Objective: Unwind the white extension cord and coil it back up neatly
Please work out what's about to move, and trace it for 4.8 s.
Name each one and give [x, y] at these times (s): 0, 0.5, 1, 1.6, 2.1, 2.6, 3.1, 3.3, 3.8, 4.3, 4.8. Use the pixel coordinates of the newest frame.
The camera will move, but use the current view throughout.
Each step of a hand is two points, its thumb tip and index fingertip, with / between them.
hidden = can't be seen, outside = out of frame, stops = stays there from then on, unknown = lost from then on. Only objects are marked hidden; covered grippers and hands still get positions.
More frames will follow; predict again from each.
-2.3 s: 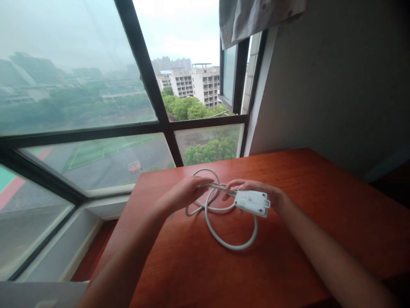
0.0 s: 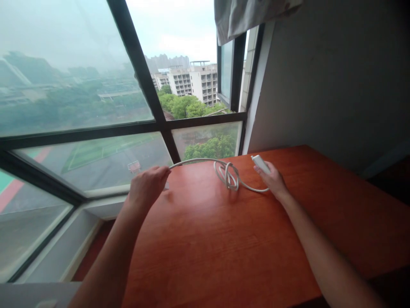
white extension cord: [227, 175] [233, 169] [231, 174] [237, 180] [237, 183] [239, 186] stops
left hand: [169, 173]/[167, 175] [209, 170]/[209, 174] [204, 167]/[203, 172] [209, 158]/[208, 163] [213, 172]/[213, 179] [221, 183]/[217, 191] [230, 194]/[232, 199] [232, 192]/[233, 202] [242, 205]/[244, 201] [241, 205]/[243, 200] unknown

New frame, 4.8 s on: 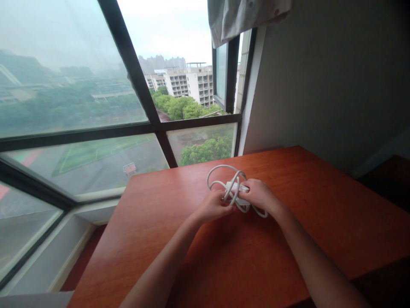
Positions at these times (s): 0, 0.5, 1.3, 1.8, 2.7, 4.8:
white extension cord: [234, 190] [235, 189] [235, 189] [231, 187] [227, 186] [233, 204]
right hand: [235, 191]/[241, 193] [240, 182]/[240, 189] [247, 187]/[249, 197] [246, 185]/[243, 185] [237, 204]/[232, 195] [260, 208]/[263, 214]

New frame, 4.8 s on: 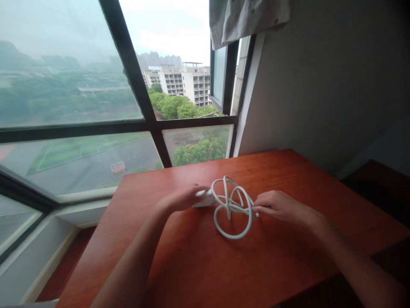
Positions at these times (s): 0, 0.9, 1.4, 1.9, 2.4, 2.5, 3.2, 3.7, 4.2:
white extension cord: [229, 204] [229, 197] [218, 196] [223, 201] [228, 197] [226, 195] [214, 189] [208, 188] [214, 182]
left hand: [203, 199]/[208, 194] [184, 210]/[195, 205] [204, 211]/[201, 215] [180, 204]/[178, 206] [168, 197]/[166, 199] [171, 193]/[169, 194] [181, 190]/[183, 182] [174, 189]/[175, 183] [190, 199]/[192, 188]
right hand: [255, 208]/[257, 214] [263, 203]/[265, 208] [253, 204]/[248, 207] [260, 205]/[259, 206] [282, 196]/[282, 199] [276, 196]/[275, 197] [249, 198]/[250, 199] [247, 187]/[248, 191] [241, 182]/[241, 188]

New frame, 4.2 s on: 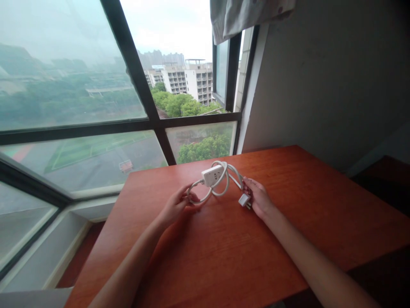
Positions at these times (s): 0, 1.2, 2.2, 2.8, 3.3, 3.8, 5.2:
white extension cord: [217, 180] [218, 183] [217, 188] [213, 187] [208, 190] [209, 189] [223, 204]
left hand: [193, 195]/[195, 185] [218, 206]/[222, 207] [223, 214]/[226, 196] [217, 197]/[215, 196] [205, 192]/[208, 194] [206, 194]/[206, 190] [206, 221]/[222, 216]
right hand: [245, 179]/[244, 185] [243, 186]/[241, 186] [233, 204]/[232, 198] [230, 217]/[218, 213] [225, 199]/[223, 190] [221, 206]/[218, 193] [245, 189]/[240, 189]

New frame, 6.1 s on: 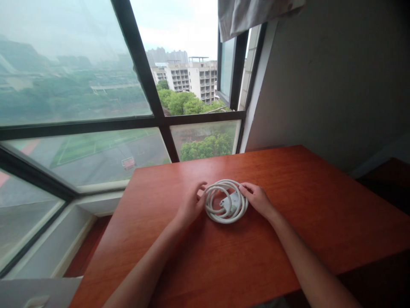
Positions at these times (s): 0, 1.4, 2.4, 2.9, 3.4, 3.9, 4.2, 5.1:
white extension cord: [226, 202] [210, 188] [215, 181] [214, 183] [212, 193] [219, 194] [218, 197] [214, 196]
left hand: [210, 195]/[210, 188] [210, 191]/[214, 189] [210, 199]/[215, 183] [193, 195]/[206, 195] [187, 195]/[200, 195] [216, 200]/[220, 185] [216, 203]/[216, 185] [213, 202]/[213, 182]
right hand: [240, 187]/[236, 190] [226, 195]/[220, 178] [228, 190]/[227, 193] [235, 194]/[233, 191] [236, 204]/[231, 204] [244, 205]/[239, 203] [242, 203]/[239, 193] [218, 194]/[217, 192]

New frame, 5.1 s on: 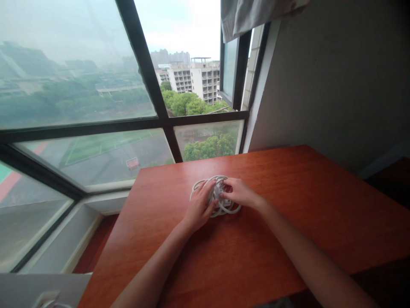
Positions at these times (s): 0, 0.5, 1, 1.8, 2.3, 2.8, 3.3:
left hand: [217, 202]/[217, 182] [218, 201]/[219, 184] [217, 202]/[222, 185] [215, 203]/[221, 184] [215, 203]/[221, 185] [220, 205]/[228, 191] [209, 204]/[218, 193]
right hand: [221, 194]/[221, 192] [222, 191]/[224, 189] [221, 189]/[224, 190] [231, 178]/[228, 177] [218, 186]/[225, 189] [218, 168]/[219, 168] [236, 171]/[238, 180]

